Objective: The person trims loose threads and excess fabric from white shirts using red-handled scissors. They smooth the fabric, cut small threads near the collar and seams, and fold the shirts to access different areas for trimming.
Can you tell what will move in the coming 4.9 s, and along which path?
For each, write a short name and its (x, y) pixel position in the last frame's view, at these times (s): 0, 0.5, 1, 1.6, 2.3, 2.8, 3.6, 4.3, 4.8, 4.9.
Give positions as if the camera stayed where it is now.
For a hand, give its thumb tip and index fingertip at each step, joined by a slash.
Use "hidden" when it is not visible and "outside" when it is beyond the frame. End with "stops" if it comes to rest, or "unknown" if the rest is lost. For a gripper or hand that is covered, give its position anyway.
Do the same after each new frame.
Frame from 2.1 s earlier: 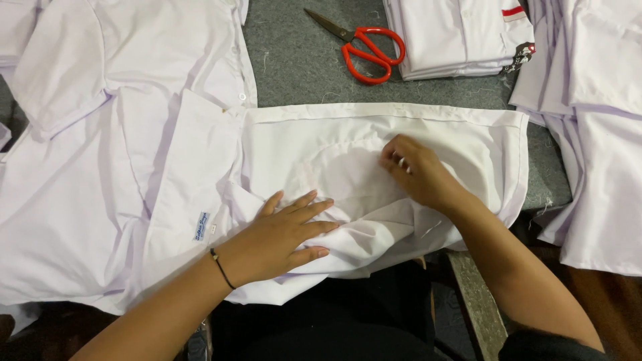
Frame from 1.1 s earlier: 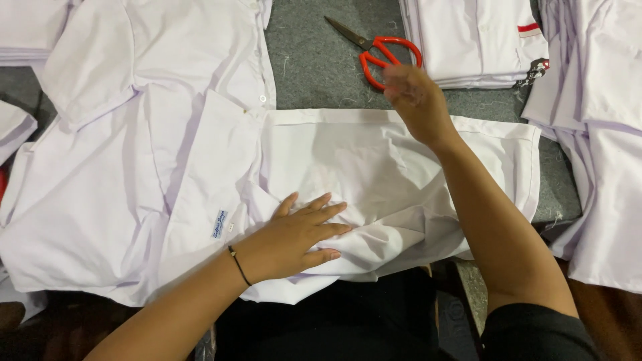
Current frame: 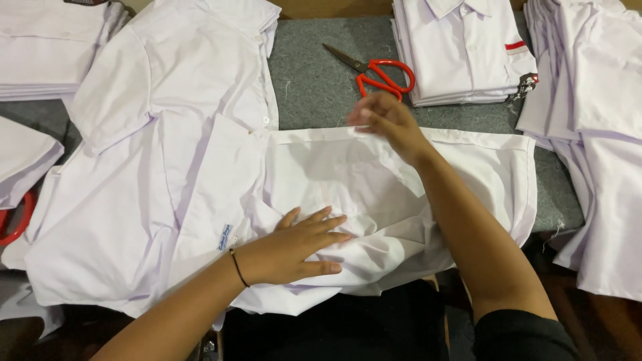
white collared shirt: (351, 206) (352, 202) (371, 187) (367, 186) (367, 186) (365, 191) (359, 189) stops
left hand: (341, 270)/(347, 243) (350, 154)/(356, 135) (368, 208)/(379, 199) (363, 167)/(362, 162) (346, 130)/(348, 126) (364, 162)/(357, 165) (331, 123)/(333, 109) (321, 102)/(319, 114) (312, 95)/(302, 86) (324, 124)/(322, 122)
right hand: (362, 111)/(356, 106) (359, 106)/(355, 102) (376, 115)/(371, 114) (372, 118)/(369, 115) stops

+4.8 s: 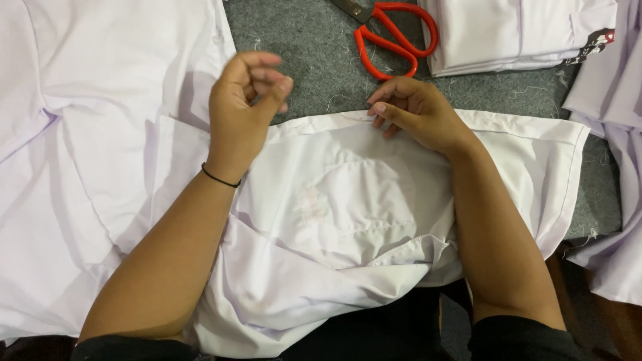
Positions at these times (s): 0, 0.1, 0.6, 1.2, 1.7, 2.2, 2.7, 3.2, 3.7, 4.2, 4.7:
white collared shirt: (356, 219) (356, 219) (356, 219) (356, 219) (364, 218) (363, 219) (374, 218) (374, 240) (380, 257) (365, 281) (373, 269)
left hand: (289, 82)/(273, 68) (308, 125)/(306, 121) (307, 166)/(299, 162) (307, 106)/(309, 107) (325, 146)/(336, 123) (314, 130)/(296, 123) (310, 130)/(293, 127) (315, 163)/(312, 150) (280, 299)/(304, 311) (210, 341)/(261, 348) (276, 337)/(284, 303)
right hand: (376, 107)/(372, 105) (376, 109)/(370, 103) (374, 108)/(369, 101) (377, 109)/(371, 103) (452, 115)/(450, 101) (591, 140)/(594, 158) (612, 111)/(617, 112) (553, 243)/(571, 245) outside (636, 207)/outside (608, 250)/(611, 223)

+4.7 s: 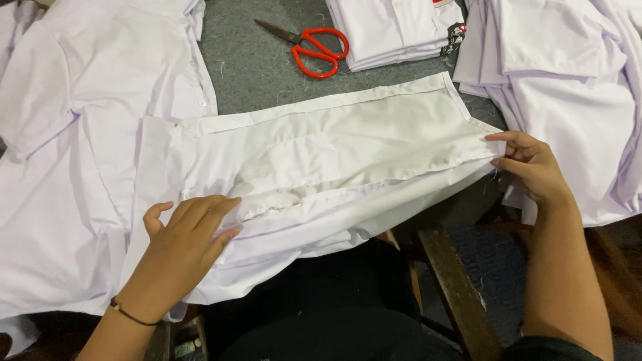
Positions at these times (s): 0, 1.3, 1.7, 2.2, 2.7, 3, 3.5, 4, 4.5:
white collared shirt: (306, 186) (289, 187) (291, 191) (283, 192) (276, 187) (273, 189) (275, 184) stops
left hand: (233, 235)/(237, 208) (306, 223)/(299, 213) (295, 219)/(290, 223) (160, 193)/(116, 162) (93, 173)/(83, 175) (118, 176)/(87, 141) (281, 221)/(265, 175) stops
right hand: (492, 160)/(487, 140) (485, 156)/(484, 156) (485, 153)/(483, 155) (487, 148)/(491, 146) (514, 131)/(512, 129) (493, 132)/(488, 129) (286, 192)/(280, 181) (278, 188)/(279, 186) (282, 181)/(282, 179)

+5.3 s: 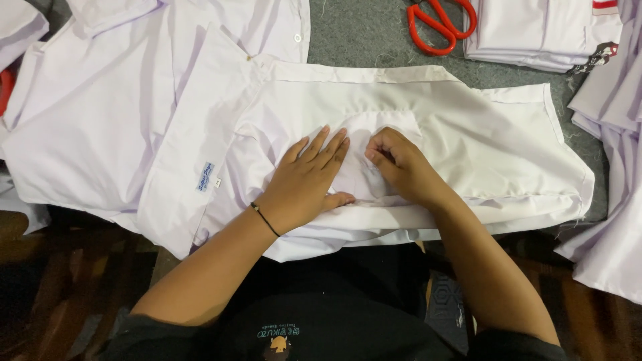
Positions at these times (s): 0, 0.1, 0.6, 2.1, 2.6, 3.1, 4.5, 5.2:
red-handled scissors: (434, 16) (434, 16) (434, 16) (499, 66) (429, 183) (421, 184) (422, 184) (425, 35)
right hand: (371, 153)/(371, 155) (370, 155)/(371, 156) (367, 158)/(369, 158) (475, 86)/(488, 80) (412, 216)/(439, 174) (409, 215)/(432, 179) (415, 206)/(435, 181) (427, 51)/(439, 34)

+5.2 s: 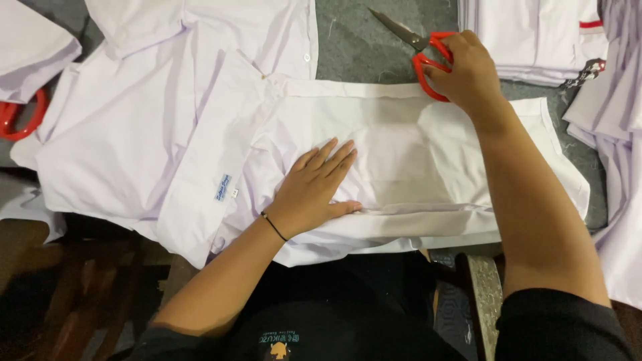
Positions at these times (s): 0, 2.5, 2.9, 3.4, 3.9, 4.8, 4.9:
white collared shirt: (369, 168) (384, 130) (374, 139) (380, 145) stops
red-handled scissors: (426, 52) (427, 14) stops
left hand: (361, 205)/(355, 152) (201, 49)/outside (371, 203)/(367, 144) (367, 238)/(358, 173) (359, 248)/(382, 199) (423, 299)/(444, 284) (415, 244)/(422, 208)
right hand: (428, 67)/(439, 52) (633, 116)/outside (402, 168)/(398, 128) (397, 192)/(397, 143) stops

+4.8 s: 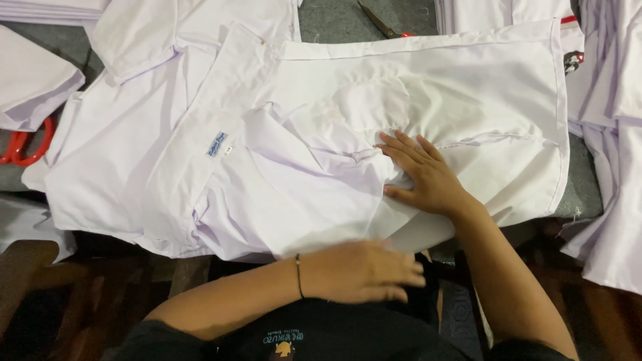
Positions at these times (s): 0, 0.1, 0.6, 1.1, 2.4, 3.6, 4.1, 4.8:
white collared shirt: (359, 150) (361, 149) (363, 147) (364, 146) (371, 150) (372, 156) (376, 148) (347, 127)
left hand: (403, 299)/(424, 283) (395, 246)/(400, 211) (394, 271)/(415, 240) (396, 294)/(418, 276) (372, 297)/(386, 262) (234, 124)/(210, 92) (211, 76)/(205, 84) (149, 13)/(125, 6)
right hand: (382, 193)/(383, 151) (382, 194)/(381, 150) (389, 180)/(383, 147) (391, 178)/(384, 149) (399, 173)/(390, 153) (576, 135)/(584, 140) (633, 115)/outside (572, 38)/(610, 2)

